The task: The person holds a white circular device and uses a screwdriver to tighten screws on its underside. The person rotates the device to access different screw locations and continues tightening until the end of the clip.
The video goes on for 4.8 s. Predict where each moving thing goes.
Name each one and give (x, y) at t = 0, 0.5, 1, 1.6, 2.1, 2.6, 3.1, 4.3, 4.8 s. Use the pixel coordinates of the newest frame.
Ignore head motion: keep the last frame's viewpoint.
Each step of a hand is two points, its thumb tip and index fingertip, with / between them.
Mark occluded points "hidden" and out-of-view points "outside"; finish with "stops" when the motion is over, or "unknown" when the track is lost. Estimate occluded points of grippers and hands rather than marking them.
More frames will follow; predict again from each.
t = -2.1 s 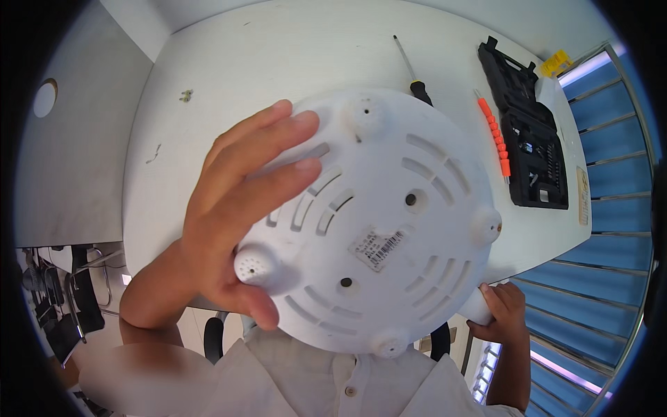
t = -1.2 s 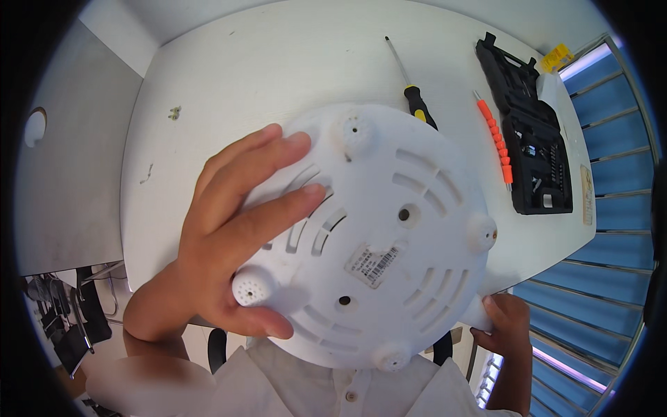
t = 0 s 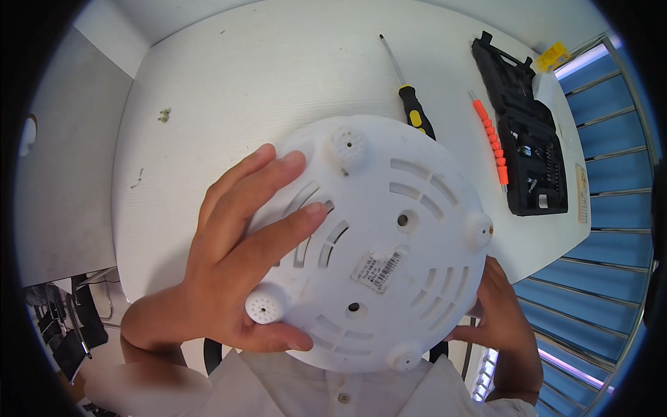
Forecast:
white round electric pan with handle: (365, 245) (363, 247) (365, 250) (334, 175) (333, 182) (292, 177) (247, 233) (260, 239) (218, 250)
left hand: (314, 355)/(314, 211) (317, 358)/(317, 223) (325, 358)/(329, 229) (201, 173)/(192, 103) (256, 204)/(204, 138) (220, 306)/(203, 256) (188, 308)/(167, 268) (205, 314)/(179, 281) (158, 323)/(128, 213)
right hand: (443, 334)/(458, 257) (438, 324)/(461, 231) (430, 335)/(460, 231) (412, 317)/(438, 230) (372, 351)/(395, 282) (431, 264)/(437, 209) (375, 145)/(343, 117) (382, 186)/(351, 147) (356, 228)/(345, 138)

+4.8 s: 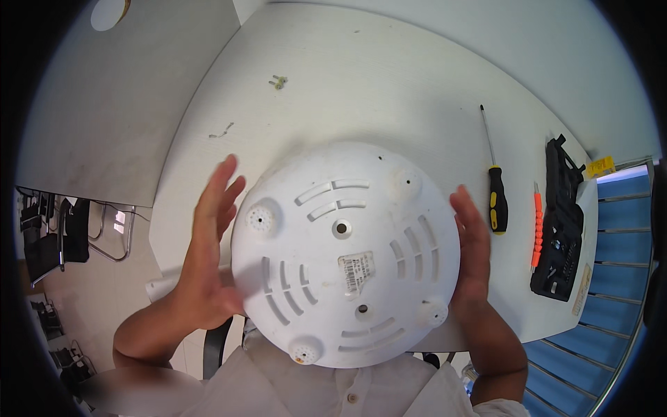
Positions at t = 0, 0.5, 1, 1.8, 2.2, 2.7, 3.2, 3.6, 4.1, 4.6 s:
white round electric pan with handle: (346, 254) (344, 254) (352, 266) (348, 272) (323, 305) (319, 311) (316, 329) (352, 344) (360, 347) (355, 373)
left hand: (248, 311)/(220, 167) (282, 297)/(255, 181) (296, 310)/(261, 196) (263, 184)/(303, 169) (218, 256)/(247, 210) (213, 267)/(225, 221) (198, 328)/(232, 260) outside/(176, 279) outside/(176, 288) outside/(155, 324)
right hand: (462, 271)/(461, 195) (422, 353)/(458, 240) (476, 306)/(469, 213) (430, 346)/(457, 267) (407, 370)/(439, 280) (390, 373)/(422, 312) (389, 378)/(398, 320) (442, 339)/(415, 312) (463, 330)/(444, 295) (466, 336)/(447, 306)

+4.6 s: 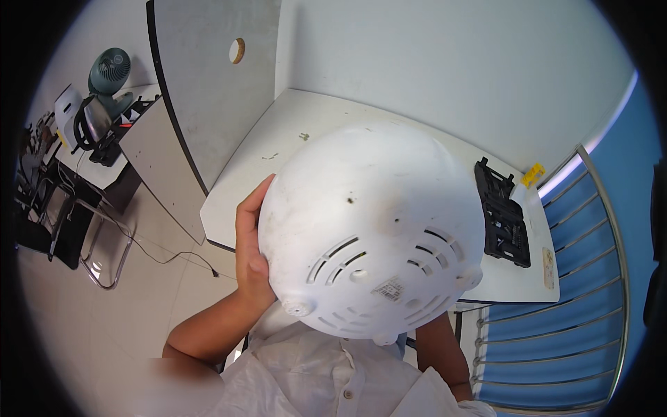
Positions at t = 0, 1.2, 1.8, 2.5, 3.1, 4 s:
white round electric pan with handle: (371, 231) (377, 199) (376, 219) (364, 215) (363, 219) (368, 227)
left hand: (254, 260)/(272, 181) (325, 306)/(328, 287) (312, 317)/(316, 289) (312, 319)/(315, 306) (308, 322)/(314, 308) (312, 324)/(316, 303)
right hand: (437, 260)/(417, 240) (440, 243)/(426, 218) (441, 255)/(425, 235) (454, 251)/(430, 227) (450, 251)/(424, 228) (443, 258)/(421, 239)

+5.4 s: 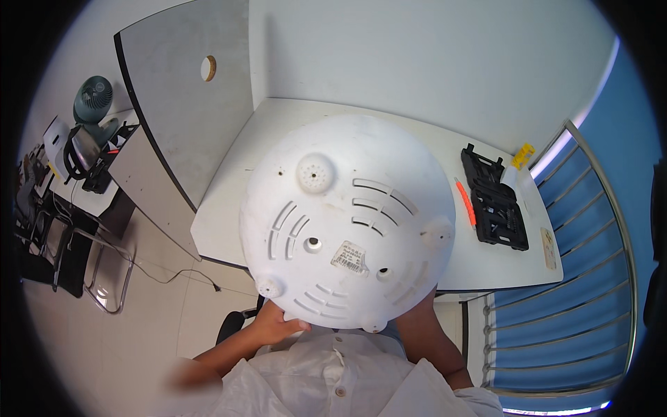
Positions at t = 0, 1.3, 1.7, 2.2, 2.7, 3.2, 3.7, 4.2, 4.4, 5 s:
white round electric pan with handle: (348, 223) (345, 219) (362, 216) (363, 213) (358, 200) stops
left hand: (308, 325)/(311, 313) (304, 321)/(313, 303) (244, 210)/(258, 171) (297, 200)/(294, 161) (292, 181)/(293, 156) (299, 171)/(298, 156) (303, 172)/(301, 155) (321, 145)/(328, 155) (322, 146)/(328, 159) (324, 147)/(330, 162)
right hand: (430, 245)/(408, 228) (430, 243)/(406, 223) (437, 247)/(418, 225) (428, 245)/(407, 229) (423, 237)/(404, 224) (433, 220)/(412, 213) (424, 233)/(420, 211) (410, 222)/(405, 229) (408, 220)/(408, 232) (406, 217)/(413, 235)

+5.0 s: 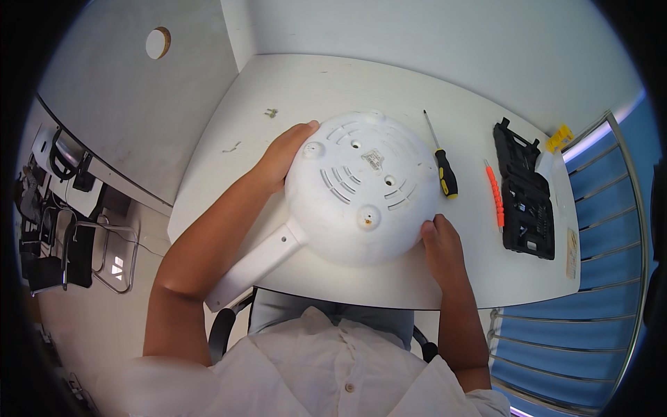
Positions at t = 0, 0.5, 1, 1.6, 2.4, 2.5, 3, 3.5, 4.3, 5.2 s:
black and yellow screwdriver: (440, 154) (440, 154) (441, 157) (467, 143) (435, 265) (435, 267) (437, 273) (444, 264) (531, 148) (448, 91)
small brass-colored screw: (270, 115) (270, 115) (271, 115) (280, 98) (316, 187) (317, 190) (323, 188) (338, 178) (408, 173) (392, 184)
left hand: (315, 121)/(327, 137) (263, 107)/(266, 100) (263, 119)/(267, 118) (271, 102)/(274, 103) (292, 184)/(302, 187) (294, 185)/(302, 188) (316, 180)/(313, 192) (333, 166)/(325, 179) (396, 178)/(400, 171) (380, 187)/(390, 181)
right hand: (421, 219)/(428, 234) (463, 194)/(467, 186) (439, 169)/(465, 146) (472, 165)/(472, 152) (454, 288)/(455, 261) (454, 291)/(456, 264) (451, 293)/(458, 272) (459, 291)/(481, 258) (613, 149)/(594, 113) (551, 36)/(499, 7)

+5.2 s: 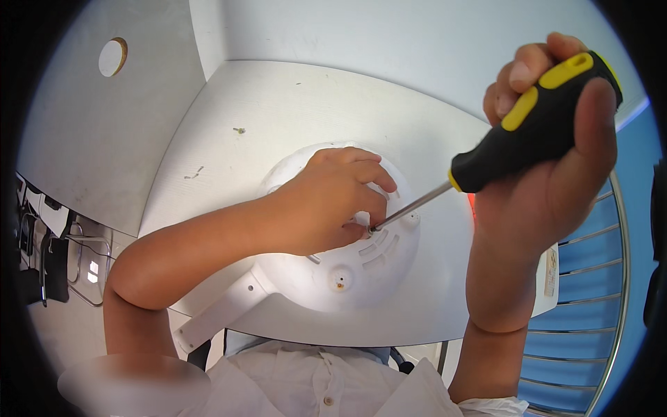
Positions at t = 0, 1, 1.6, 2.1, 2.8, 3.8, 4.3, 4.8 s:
black and yellow screwdriver: (464, 174) (424, 200) (439, 205) (433, 235) (428, 211) (429, 180) (441, 155) (453, 143)
small brass-colored screw: (369, 230) (372, 234) (372, 251) (363, 290) (360, 275) (370, 247) (359, 234) (362, 235)
left hand: (355, 233)/(366, 229) (343, 223)/(363, 222) (242, 273)/(245, 243) (240, 322)/(232, 279) stops
right hand: (608, 115)/(542, 45) (545, 150)/(474, 29) (575, 136)/(498, 11) (593, 106)/(528, 15) (586, 95)/(516, 8) (542, 73)/(475, 18) (551, 70)/(495, 23) (548, 48)/(491, 4)

